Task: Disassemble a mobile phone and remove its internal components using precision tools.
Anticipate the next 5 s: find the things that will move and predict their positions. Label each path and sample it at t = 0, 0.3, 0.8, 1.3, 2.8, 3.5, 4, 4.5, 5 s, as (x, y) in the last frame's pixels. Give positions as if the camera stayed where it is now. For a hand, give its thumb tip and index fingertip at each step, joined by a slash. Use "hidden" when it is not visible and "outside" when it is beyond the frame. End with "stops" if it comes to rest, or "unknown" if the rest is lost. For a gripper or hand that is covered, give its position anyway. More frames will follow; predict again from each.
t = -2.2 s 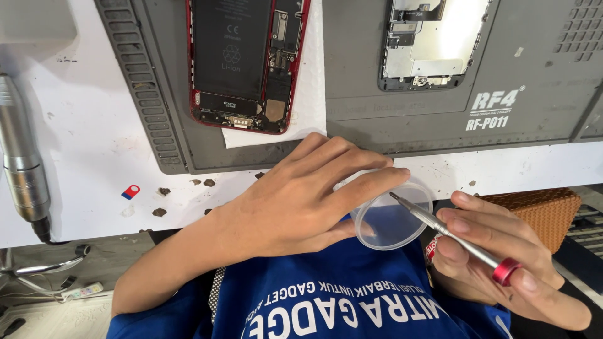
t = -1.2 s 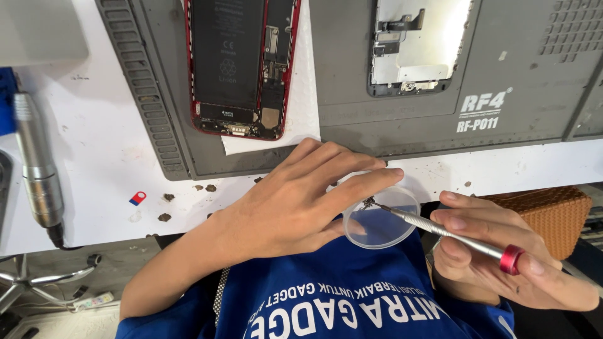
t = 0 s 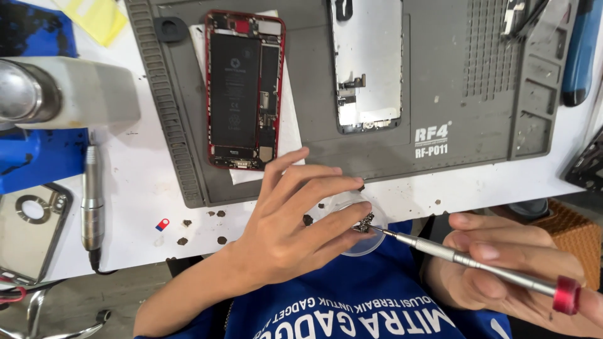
silver precision screwdriver with red cap: (471, 262) (498, 257) (506, 224) (520, 194) (431, 186) (433, 184) (425, 177) (422, 165) (420, 161)
clear plastic cup: (356, 226) (347, 247) stops
magnetic clump of tiny screws: (365, 222) (379, 224) (357, 205) hidden (349, 196) (347, 189) stops
left hand: (371, 223)/(362, 211) (374, 223)/(366, 217) (344, 192)/(341, 189) (309, 199)/(335, 204) (342, 201)/(332, 189) (343, 201)/(329, 186) (348, 207)/(331, 192) (351, 206)/(333, 190) (350, 202)/(332, 186)
right hand: (488, 281)/(586, 279) (535, 291)/(506, 231) (571, 243)/(572, 236) (580, 193)/(554, 194) (365, 188)/(371, 196) (364, 203)/(373, 192) (360, 193)/(367, 183) (361, 184)/(365, 181) (361, 184)/(363, 179)

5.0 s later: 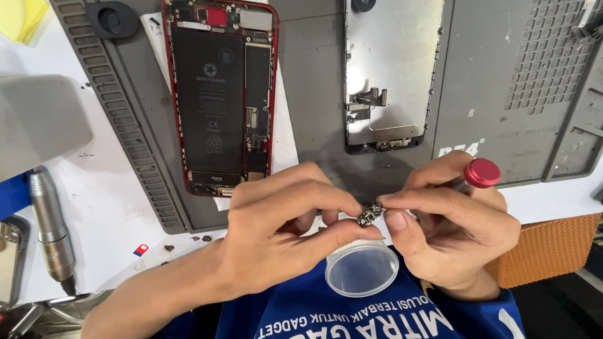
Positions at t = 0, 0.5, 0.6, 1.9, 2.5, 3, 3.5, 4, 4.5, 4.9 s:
silver precision screwdriver with red cap: (469, 182) (468, 175) (467, 175) (468, 180) (456, 177) (448, 176) (446, 176) (446, 181) (451, 183) (453, 184)
magnetic clump of tiny screws: (370, 214) (371, 213) (370, 213) (372, 210) (384, 217) (386, 224) (387, 221) (393, 225) (396, 228) (399, 234)
left hand: (375, 234)/(354, 213) (376, 231)/(355, 209) (375, 232)/(355, 211) (373, 225)/(359, 203) (370, 215)/(368, 206) (389, 240)/(368, 217) (387, 232)/(369, 210) (369, 213)/(386, 224) (391, 234)/(389, 221) (377, 224)/(392, 229)
right hand: (388, 205)/(389, 195) (388, 193)/(386, 190) (387, 196)/(387, 192) (392, 201)/(392, 193) (398, 214)/(389, 196) (399, 221)/(388, 210) (399, 222)/(390, 210) (398, 219)/(388, 204) (397, 236)/(395, 209) (401, 240)/(396, 213)

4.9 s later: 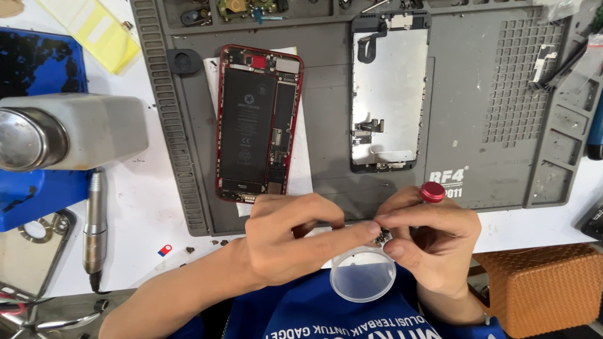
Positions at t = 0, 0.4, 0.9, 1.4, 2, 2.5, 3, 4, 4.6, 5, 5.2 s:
silver precision screwdriver with red cap: (429, 196) (434, 196) (438, 196) (441, 197) (430, 197) (430, 200) (432, 202) (441, 199) (439, 199) (438, 196) (439, 194)
left hand: (362, 223)/(374, 225) (377, 250)/(370, 213) (373, 236)/(369, 216) (370, 224)/(371, 224) (369, 239)/(372, 228) (363, 239)/(369, 229) (360, 233)/(366, 229) (376, 229)/(374, 218) (376, 238)/(373, 226) (374, 238)/(371, 235) (376, 237)/(374, 230)
right hand: (385, 244)/(382, 222) (380, 240)/(387, 224) (377, 234)/(392, 228) (378, 233)/(395, 234) (384, 236)/(385, 227) (381, 242)/(387, 231) (381, 243)/(385, 230) (380, 249)/(394, 229) (385, 229)/(389, 215) (383, 237)/(390, 220) (381, 232)/(390, 217)

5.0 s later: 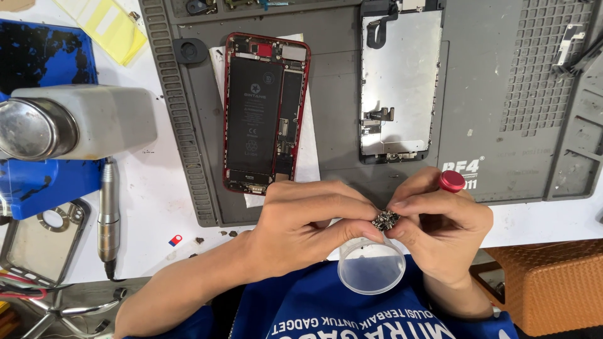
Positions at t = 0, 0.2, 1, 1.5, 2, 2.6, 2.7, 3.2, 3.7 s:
silver precision screwdriver with red cap: (448, 186) (448, 184) (445, 180) (442, 178) (444, 190) (459, 81) (455, 76) (460, 59) (511, 58)
magnetic clump of tiny screws: (384, 220) (384, 217) (389, 205) (379, 206) (374, 204) (375, 96) (371, 97) (392, 81) (424, 82)
left hand: (379, 229)/(376, 226) (380, 228)/(379, 221) (391, 225)/(387, 205) (381, 207)/(384, 201) (374, 212)/(366, 199) (373, 103)/(372, 89) (362, 109)/(365, 88) (346, 102)/(358, 87) (295, 136)/(318, 139)
right hand: (389, 229)/(397, 211) (387, 223)/(397, 208) (390, 205)/(397, 194) (378, 207)/(387, 196) (375, 201)/(381, 191) (382, 94)/(387, 79) (375, 100)/(382, 83) (394, 82)/(400, 65) (428, 82)/(440, 66)

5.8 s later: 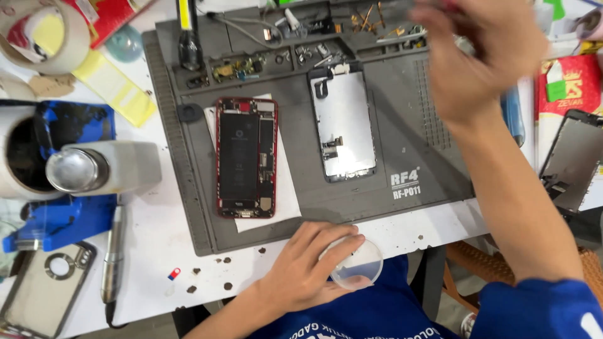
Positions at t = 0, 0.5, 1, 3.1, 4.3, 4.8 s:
clear plastic cup: (352, 261) (361, 267) (308, 243) hidden hidden hidden
left hand: (370, 281)/(359, 240) (374, 284)/(361, 245) (319, 267)/(287, 210) (158, 24)/(103, 41) unknown
right hand: (441, 4)/(464, 12) outside/(398, 1) unknown

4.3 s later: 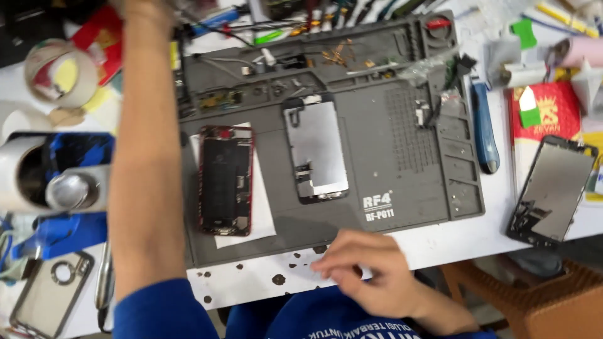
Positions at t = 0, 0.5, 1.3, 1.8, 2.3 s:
right hand: (330, 265)/(315, 262) (347, 259)/(337, 259) (315, 167)/(348, 123) (317, 174)/(381, 114) (339, 174)/(361, 133)

